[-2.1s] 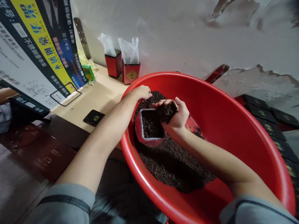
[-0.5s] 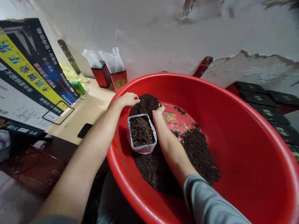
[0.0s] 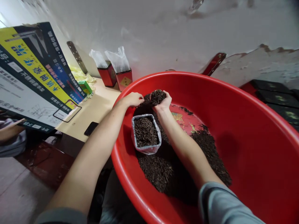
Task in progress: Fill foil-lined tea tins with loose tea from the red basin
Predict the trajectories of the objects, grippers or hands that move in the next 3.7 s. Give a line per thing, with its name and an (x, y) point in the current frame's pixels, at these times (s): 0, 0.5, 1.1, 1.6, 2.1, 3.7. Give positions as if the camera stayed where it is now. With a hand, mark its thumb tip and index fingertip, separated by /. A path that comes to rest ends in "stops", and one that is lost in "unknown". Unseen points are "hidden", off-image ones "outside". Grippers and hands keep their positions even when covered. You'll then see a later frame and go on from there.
left hand: (143, 101)/(143, 102) (142, 103)/(143, 105) (168, 116)/(162, 103) (163, 126)/(155, 111) (162, 128)/(162, 106) (146, 122)/(140, 124)

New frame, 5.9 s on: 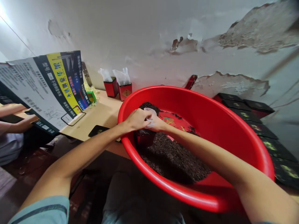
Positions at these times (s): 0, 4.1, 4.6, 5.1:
red tea tin with plastic liner: (146, 132) (174, 124) (176, 123) (177, 121)
left hand: (147, 121)/(149, 121) (173, 125)/(179, 105) (120, 106)/(122, 97) (98, 137)/(104, 126)
right hand: (139, 126)/(140, 121) (173, 117)/(176, 104) unknown

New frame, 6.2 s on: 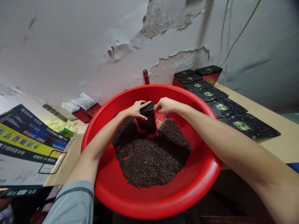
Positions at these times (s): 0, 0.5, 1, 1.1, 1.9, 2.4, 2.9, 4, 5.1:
red tea tin with plastic liner: (147, 119) (148, 121) (148, 120) (148, 121) (121, 124) (211, 5) outside (224, 87) hidden
black tin lid with gold emblem: (147, 108) (148, 108) (150, 109) (149, 110) (93, 161) hidden outside (223, 83) hidden
left hand: (146, 119)/(150, 102) (146, 120)/(151, 103) (147, 121)/(150, 101) (147, 121)/(149, 102) (116, 155)/(91, 96) unknown
right hand: (160, 112)/(152, 113) (149, 108)/(154, 102) unknown

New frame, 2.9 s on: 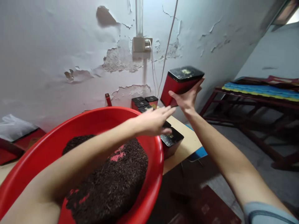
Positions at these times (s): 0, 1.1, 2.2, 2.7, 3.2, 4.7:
red tea tin with plastic liner: (181, 87) (159, 110) hidden hidden hidden (155, 107)
black tin lid with gold emblem: (186, 73) (159, 108) hidden hidden hidden (155, 105)
red tea tin with plastic liner: (29, 141) hidden (29, 148) (30, 143) hidden (109, 139)
left hand: (173, 133)/(178, 112) (163, 147)/(164, 138) (15, 154)/(13, 146) (14, 147)/(9, 146) unknown
right hand: (170, 94)/(201, 85) (157, 109)/(163, 101) (14, 154)/(17, 147) (72, 136)/(72, 134) (123, 125)/(124, 124) (116, 136)/(114, 128)

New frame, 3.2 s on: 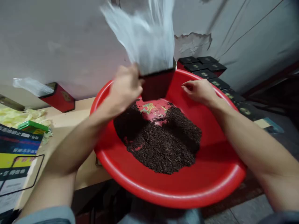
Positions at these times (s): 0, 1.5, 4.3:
red tea tin with plastic liner: hidden (159, 101) (153, 103)
right hand: (183, 88)/(181, 87) (170, 100)/(165, 90) (160, 112)/(157, 91)

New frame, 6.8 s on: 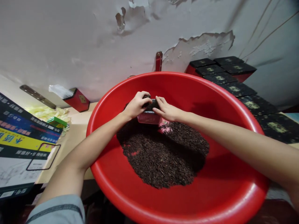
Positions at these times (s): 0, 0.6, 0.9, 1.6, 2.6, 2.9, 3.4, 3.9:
left hand: (147, 106)/(152, 104) (140, 96)/(141, 91) (134, 129)/(132, 112) (136, 130)/(133, 117) (141, 97)/(141, 90) (143, 98)/(149, 86) (150, 107)/(150, 89) (147, 136)/(142, 124)
right hand: (152, 109)/(154, 96) (155, 121)/(155, 108) (155, 120)/(160, 112) (156, 121)/(160, 117) (154, 119)/(160, 119) stops

